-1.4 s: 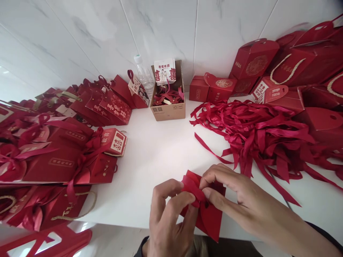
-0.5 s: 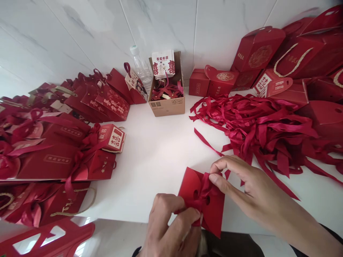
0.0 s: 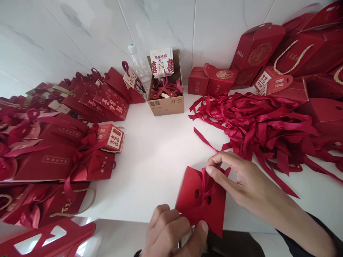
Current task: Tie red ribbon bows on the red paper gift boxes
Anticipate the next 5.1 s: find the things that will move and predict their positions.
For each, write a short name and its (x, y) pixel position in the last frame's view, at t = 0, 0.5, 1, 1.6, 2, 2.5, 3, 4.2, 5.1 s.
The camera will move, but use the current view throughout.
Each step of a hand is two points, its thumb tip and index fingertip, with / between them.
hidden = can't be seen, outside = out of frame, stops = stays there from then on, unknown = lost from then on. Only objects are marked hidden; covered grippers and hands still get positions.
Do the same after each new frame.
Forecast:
red satin ribbon bow: (204, 198) (202, 193) (202, 191) (202, 196) (201, 189) (203, 193) (203, 192) (203, 192) (207, 196)
left hand: (190, 215)/(203, 227) (183, 217)/(182, 196) (181, 198)/(190, 186) (187, 182)/(193, 182) (179, 180)/(184, 183) (171, 172)/(179, 164) (185, 166)/(189, 164) (184, 187)/(189, 189) (183, 190)/(182, 191)
right hand: (206, 165)/(210, 173) (213, 171)/(209, 163) (211, 228)/(206, 222) (226, 207)/(222, 220) (229, 204)/(231, 208) (227, 192)/(225, 189) (227, 193)/(230, 199) (220, 200)/(221, 202) (228, 204)/(230, 209)

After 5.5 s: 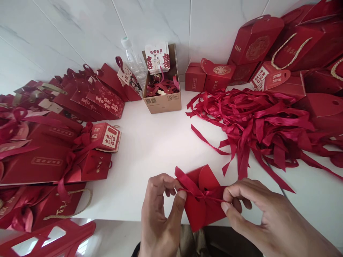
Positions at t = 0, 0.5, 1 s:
left hand: (178, 187)/(174, 186) (176, 190)/(173, 172) (180, 186)/(184, 177)
right hand: (227, 203)/(229, 214) (221, 203)/(224, 205) (220, 194)/(224, 213)

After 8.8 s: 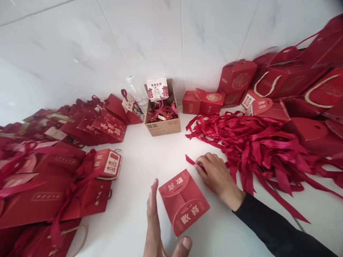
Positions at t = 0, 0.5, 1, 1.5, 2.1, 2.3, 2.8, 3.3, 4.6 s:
red gift box with gold characters: (183, 202) (178, 197) (179, 197) (179, 198) (179, 199) (176, 203) (176, 201) (180, 206) (195, 201)
red satin ribbon strip: (194, 163) (219, 193) (211, 195) (209, 195) (206, 187) (217, 180) (217, 183) (216, 184) (229, 178)
left hand: (183, 224)/(152, 187) (167, 216)/(166, 196) (171, 200)/(181, 188) (171, 196)/(182, 187) (172, 196)/(182, 197) (167, 202)/(174, 195) (160, 203)/(157, 190) (163, 202)/(170, 206) (189, 224)/(176, 189)
right hand: (193, 164)/(197, 165) (220, 193)/(222, 195) (208, 196)/(207, 200) (208, 194)/(208, 198) (198, 191)/(194, 186) (181, 192)/(174, 194) (175, 188)/(172, 196) (173, 193)/(170, 200) (253, 168)/(247, 160)

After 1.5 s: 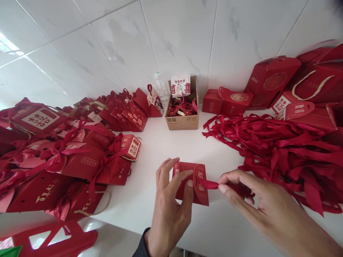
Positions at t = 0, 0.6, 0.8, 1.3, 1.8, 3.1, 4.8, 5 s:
red gift box with gold characters: (191, 183) (191, 184) (189, 185) (188, 185) (191, 190) (206, 190) stops
red satin ribbon strip: (221, 186) (219, 178) (232, 172) (232, 176) (230, 177) (244, 181) (244, 181) (218, 189)
left hand: (184, 180)/(195, 174) (185, 180)/(194, 182) (181, 182)/(188, 178) (174, 183)/(172, 173) (177, 183)/(182, 188) (197, 208)/(189, 176) (180, 196)/(178, 187) (175, 185)/(180, 180)
right hand: (220, 185)/(220, 189) (212, 179)/(207, 175) (196, 176)/(188, 177) (189, 174)/(185, 181) (187, 177)/(183, 182) (275, 173)/(269, 165) (246, 199)/(245, 208) (238, 194)/(242, 216)

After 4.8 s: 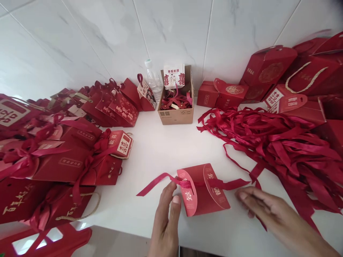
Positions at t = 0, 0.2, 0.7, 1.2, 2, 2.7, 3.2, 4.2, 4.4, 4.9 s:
red gift box with gold characters: (202, 189) (202, 189) (201, 188) (203, 196) (204, 197) (206, 198) (203, 193) (202, 194) (204, 196) (204, 197)
red satin ribbon strip: (214, 183) (213, 184) (210, 180) (218, 189) (204, 179) (204, 175) (198, 190) stops
left hand: (174, 194)/(173, 185) (169, 185)/(175, 178) (172, 180)/(166, 186) (162, 178)/(166, 186) (196, 168)/(202, 185) (192, 180)/(200, 176) (173, 193)/(172, 204) (172, 189)/(176, 195) (170, 186)/(175, 196) (175, 178)/(168, 203)
right hand: (240, 193)/(238, 201) (233, 189)/(236, 210) (249, 169)/(249, 175) unknown

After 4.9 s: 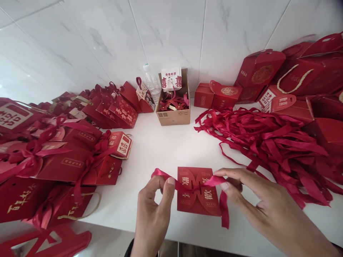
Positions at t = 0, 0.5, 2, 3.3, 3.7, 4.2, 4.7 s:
red satin ribbon strip: (197, 186) (196, 188) (197, 180) (195, 177) (195, 178) (195, 179) (196, 175)
left hand: (172, 175)/(166, 199) (181, 185)/(177, 184) (190, 175)/(191, 179) (186, 166)/(182, 174) (198, 167)/(192, 176) (205, 180)/(208, 182) (206, 174)/(208, 178)
right hand: (222, 185)/(216, 178) (223, 181)/(218, 180) (216, 179)/(209, 183) (214, 168)/(212, 172) (209, 179)/(202, 183) (206, 174)/(198, 176) (204, 175)/(201, 176)

